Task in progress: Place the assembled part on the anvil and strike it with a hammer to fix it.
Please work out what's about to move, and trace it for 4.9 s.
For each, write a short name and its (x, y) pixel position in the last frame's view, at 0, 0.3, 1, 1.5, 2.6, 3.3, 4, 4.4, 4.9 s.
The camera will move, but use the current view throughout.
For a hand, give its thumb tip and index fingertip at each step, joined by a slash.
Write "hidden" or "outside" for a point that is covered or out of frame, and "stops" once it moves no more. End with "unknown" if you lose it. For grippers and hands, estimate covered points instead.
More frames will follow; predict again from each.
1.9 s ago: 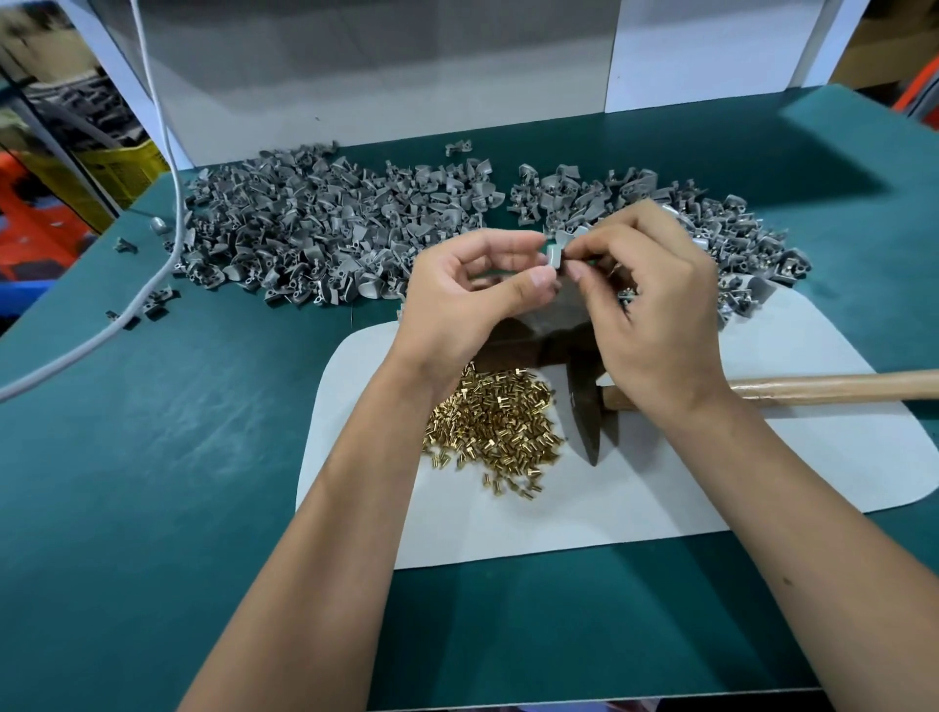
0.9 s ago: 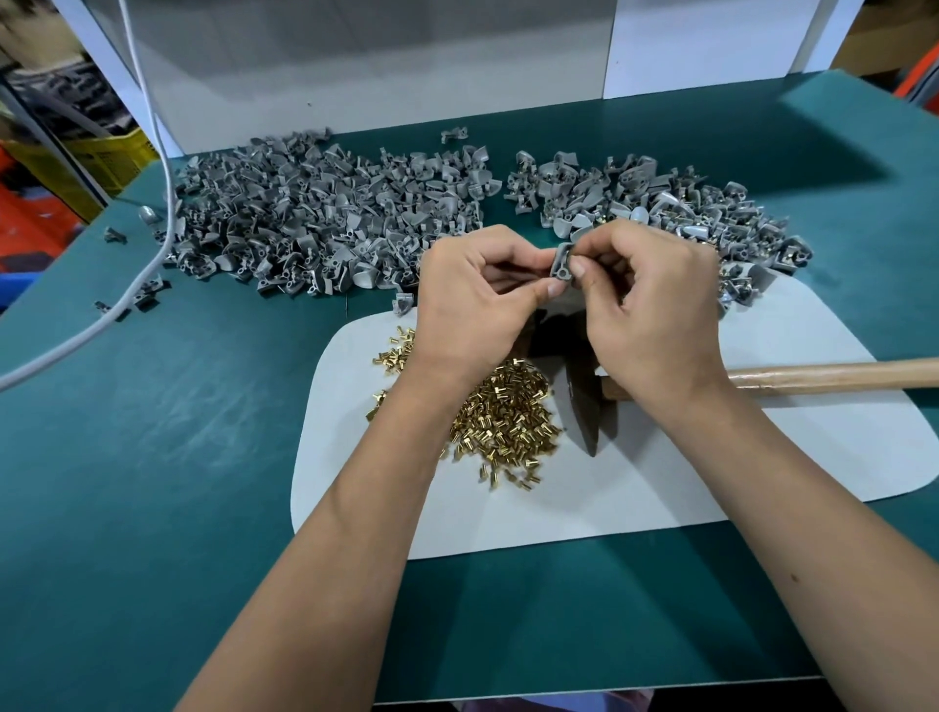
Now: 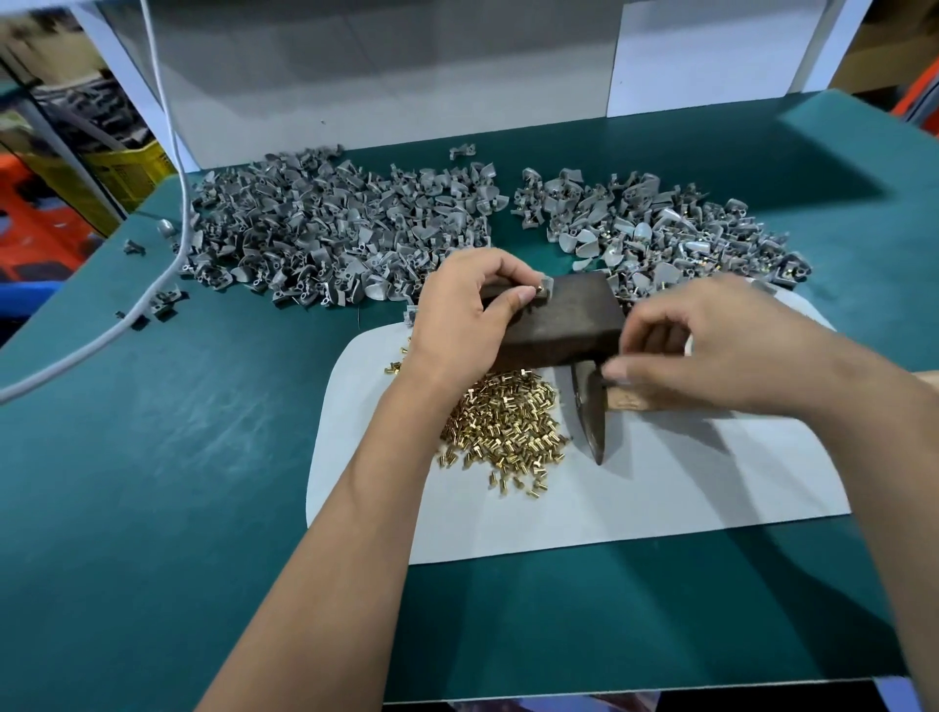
hammer with wooden handle: (704, 396) (728, 398) (738, 275) (749, 318) (772, 283) (793, 362) (721, 396) stops
small gray plastic part: (543, 288) (547, 306) (552, 306) (552, 308) (553, 304) (553, 301) (584, 279) (652, 232) hidden
left hand: (524, 293)/(535, 285) (534, 293)/(541, 292) (539, 320)/(536, 313) (540, 320)/(541, 306) (542, 321)/(541, 309) (537, 304)/(542, 299) (509, 262)/(514, 280) (417, 299)/(441, 276) (407, 311)/(420, 287)
right hand: (602, 372)/(626, 367) (621, 421)/(640, 400) (610, 211)/(619, 251) (588, 245)/(593, 260) (604, 207)/(611, 223) (645, 409)/(644, 386) (585, 273)/(593, 280) (649, 241)/(690, 240) (490, 359)/(498, 351)

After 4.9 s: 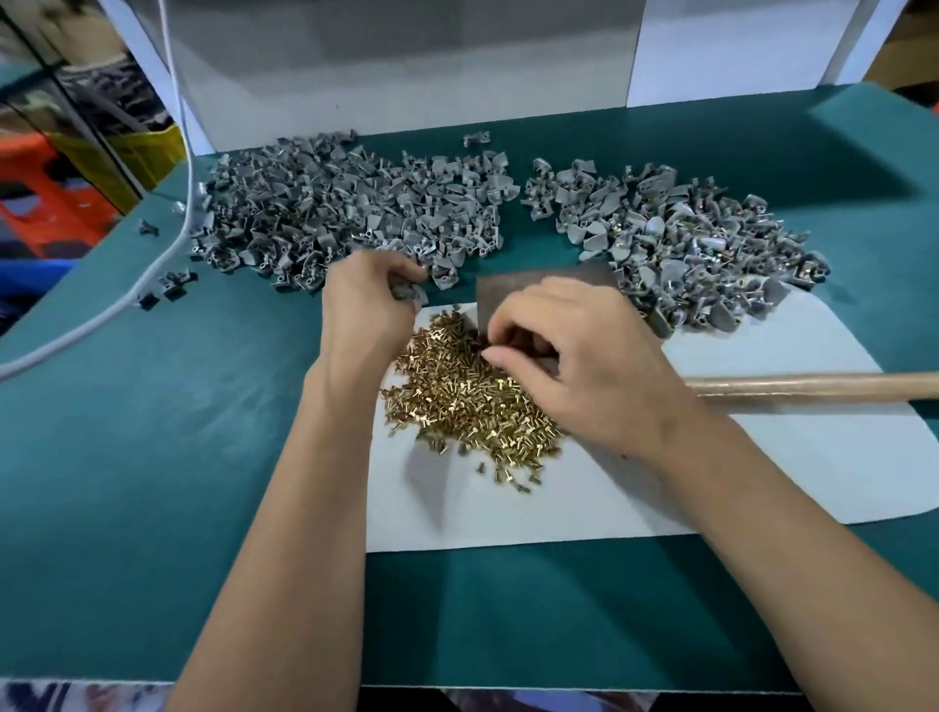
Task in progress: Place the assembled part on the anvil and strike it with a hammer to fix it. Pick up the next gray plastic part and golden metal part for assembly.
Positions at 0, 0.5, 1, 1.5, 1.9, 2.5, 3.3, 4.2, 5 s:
small gray plastic part: (411, 294) (378, 259) (354, 246) (459, 242) (529, 274) (555, 273) (558, 270) (564, 276) (574, 249)
small golden rivet: hidden hidden hidden (572, 265) (568, 267) (562, 281) (567, 275) (566, 293) hidden
left hand: (411, 299)/(425, 276) (391, 248)/(388, 276) (365, 236)/(355, 260) (447, 248)/(445, 237) (521, 260)/(526, 248) (543, 286)/(551, 244) (548, 288)/(553, 248) (558, 296)/(558, 263) (565, 283)/(564, 246)
right hand: (488, 350)/(497, 343) (390, 416)/(387, 408) (389, 395)/(392, 398) (582, 269)/(565, 253) (576, 269)/(571, 245) (572, 285)/(592, 253) (571, 270)/(575, 249) (581, 281)/(601, 253) (598, 251)/(593, 244)

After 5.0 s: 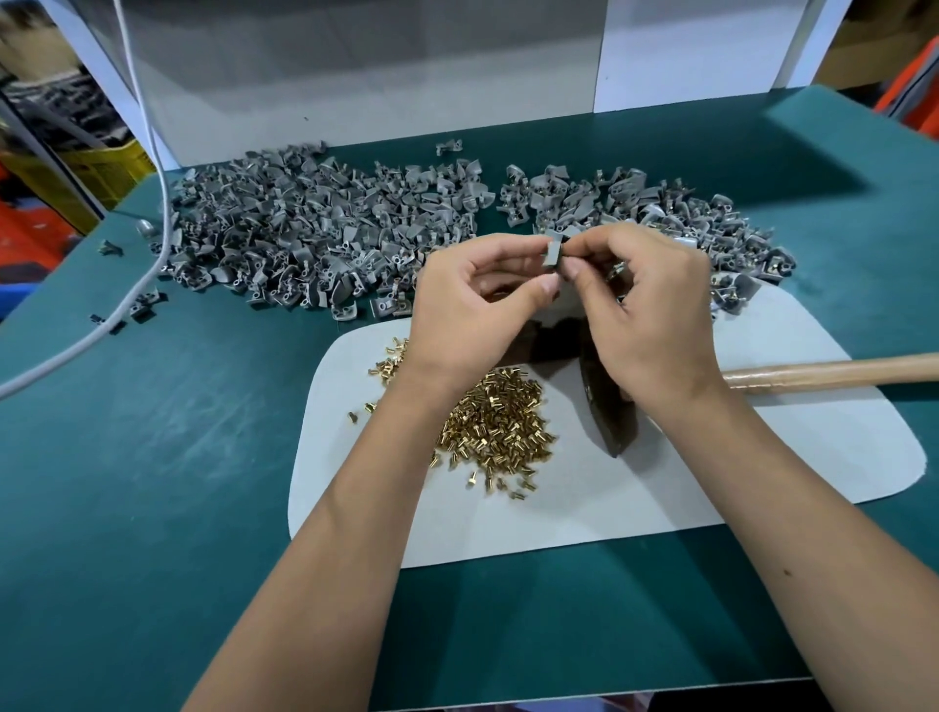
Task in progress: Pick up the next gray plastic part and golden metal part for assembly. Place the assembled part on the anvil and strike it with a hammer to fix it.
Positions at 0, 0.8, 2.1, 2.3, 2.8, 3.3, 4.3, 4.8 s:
hammer with wooden handle: (745, 380) (745, 380) (726, 275) (726, 272) (734, 327) (755, 287) (762, 303) (763, 367)
small gray plastic part: (553, 254) (555, 278) (540, 301) (541, 301) (537, 306) (540, 300) stops
left hand: (546, 288)/(543, 251) (548, 296)/(558, 282) (526, 305)/(526, 296) stops
right hand: (577, 255)/(572, 248) (574, 272)/(566, 270) (608, 250)/(611, 276) (593, 215)/(618, 263) (563, 249)/(580, 270) (596, 209)/(609, 235) (580, 268)/(626, 295) (602, 394)/(620, 382)

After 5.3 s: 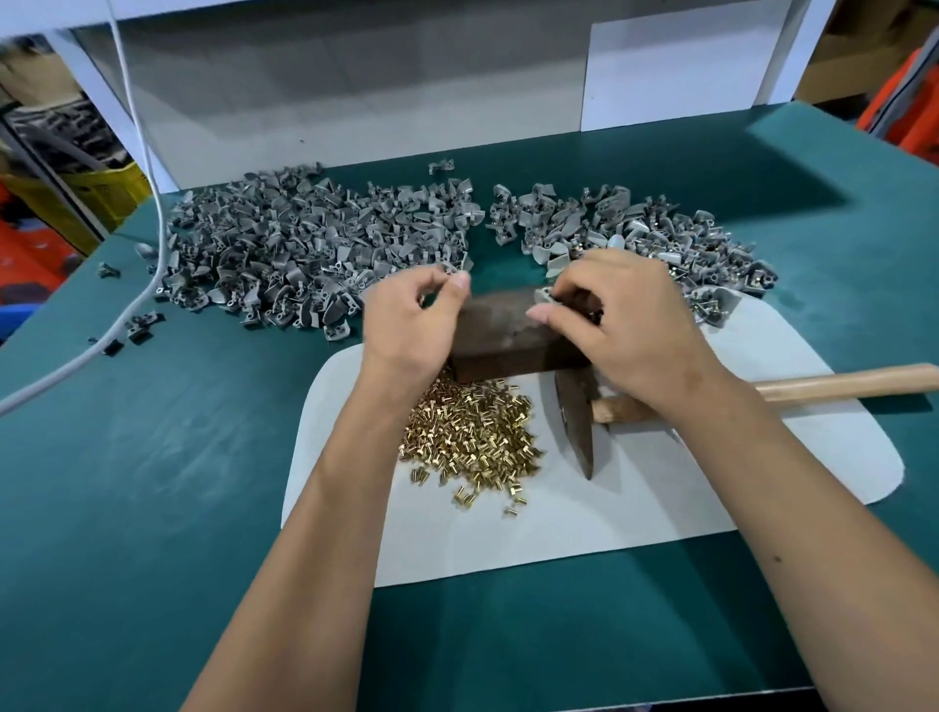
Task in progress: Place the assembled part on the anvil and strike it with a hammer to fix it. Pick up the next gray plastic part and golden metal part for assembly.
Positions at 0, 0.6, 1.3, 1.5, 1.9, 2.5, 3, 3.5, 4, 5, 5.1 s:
small gray plastic part: hidden (404, 325) (377, 289) (379, 285) (405, 262) (499, 285) (507, 292) (517, 298) (506, 289) (541, 286) (542, 288)
small golden rivet: hidden hidden hidden hidden hidden (511, 291) (518, 295) (527, 305) (518, 300) hidden hidden
left hand: (464, 279)/(472, 296) (400, 332)/(404, 327) (374, 276)/(362, 295) (380, 278)/(369, 291) (414, 284)/(406, 257) (502, 315)/(500, 276) (516, 320)/(499, 289) (528, 328)/(502, 301) (508, 316)/(499, 289) (541, 318)/(533, 293) (542, 319)/(533, 296)
right hand: (530, 305)/(556, 307) (504, 319)/(534, 329) (399, 486)/(398, 467) (398, 468)/(409, 458) (456, 371)/(430, 364) (518, 285)/(515, 269) (527, 289)/(518, 286) (538, 299)/(534, 297) (534, 288)/(529, 284) (565, 278)/(559, 279) (563, 281)/(557, 282)

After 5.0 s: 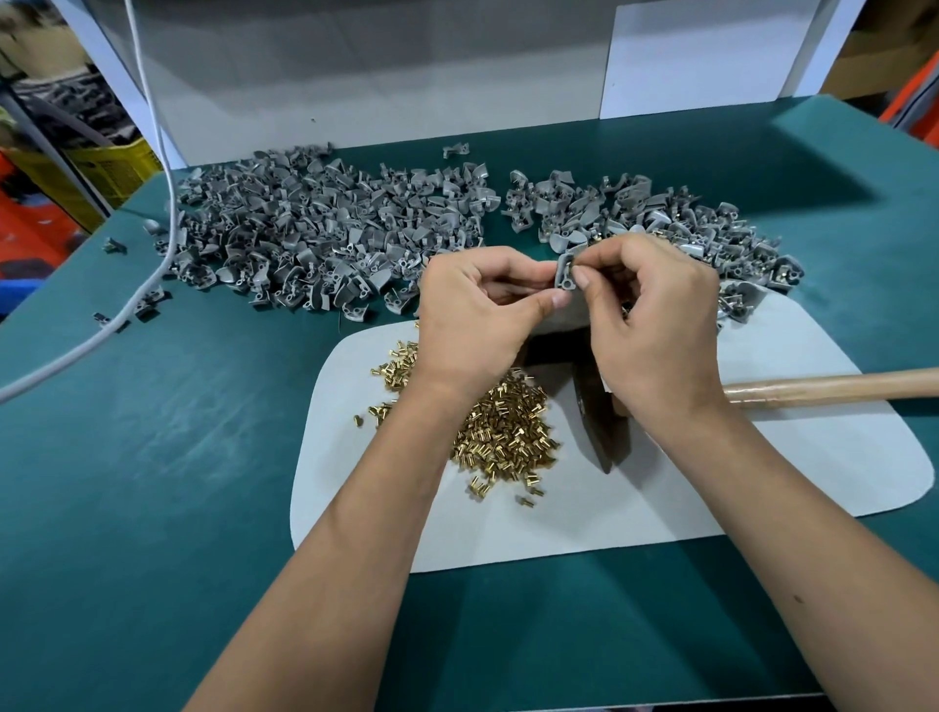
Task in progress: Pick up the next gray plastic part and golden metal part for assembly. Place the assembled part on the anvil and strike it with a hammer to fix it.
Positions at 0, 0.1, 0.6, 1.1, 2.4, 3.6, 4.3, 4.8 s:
hammer with wooden handle: (745, 393) (745, 393) (745, 393) (742, 390) (768, 317) (770, 335) (762, 392) (694, 410)
small gray plastic part: (565, 272) (565, 274) (541, 267) (545, 304) (544, 306) (541, 305) (549, 304) (557, 284)
left hand: (562, 305)/(555, 280) (564, 306)/(556, 282) (539, 288)/(533, 273) (533, 310)/(529, 299) (529, 314)/(530, 305) (525, 315)/(526, 307) (528, 306)/(535, 303) (509, 270)/(515, 283)
right hand: (590, 265)/(584, 265) (588, 267)/(582, 268) (586, 276)/(582, 298) (630, 413)/(634, 399) (585, 249)/(598, 268) (569, 254)/(583, 266) (603, 412)/(612, 389) (542, 297)/(567, 304)

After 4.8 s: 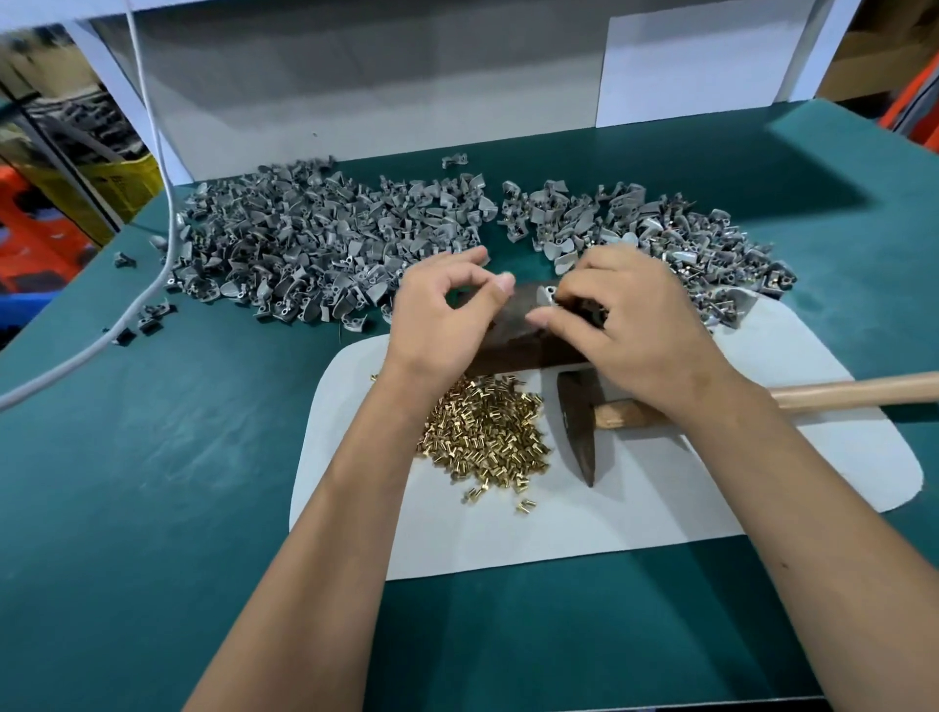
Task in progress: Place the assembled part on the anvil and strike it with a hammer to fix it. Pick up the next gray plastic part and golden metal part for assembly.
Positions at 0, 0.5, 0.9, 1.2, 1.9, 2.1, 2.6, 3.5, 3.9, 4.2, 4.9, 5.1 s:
small gray plastic part: (547, 295) (631, 243) hidden hidden hidden hidden hidden hidden hidden hidden hidden hidden
small gray plastic part: hidden (415, 315) (402, 322) (390, 301) (398, 269) (405, 265) (442, 253) (522, 299) (533, 301) (525, 296) (538, 284) (534, 286)
small golden rivet: hidden hidden hidden hidden hidden hidden (458, 356) (529, 306) (538, 309) (532, 303) (543, 284) (540, 287)
left hand: (501, 281)/(507, 294) (417, 319)/(418, 298) (404, 327)/(408, 316) (366, 301)/(389, 292) (389, 278)/(391, 261) (396, 271)/(392, 258) (448, 276)/(446, 241) (520, 329)/(514, 284) (536, 333)/(525, 294) (532, 327)/(521, 288) (534, 313)/(523, 282) (534, 310)/(529, 286)
right hand: (533, 308)/(559, 314) (619, 257)/(636, 272) (427, 438)/(423, 421) (392, 448)/(390, 444) (434, 429)/(418, 425) (430, 421)/(431, 417) (468, 349)/(460, 341) (537, 304)/(553, 273) (546, 309)/(556, 284) (543, 300)/(550, 282) (559, 281)/(554, 281) (556, 282)/(551, 282)

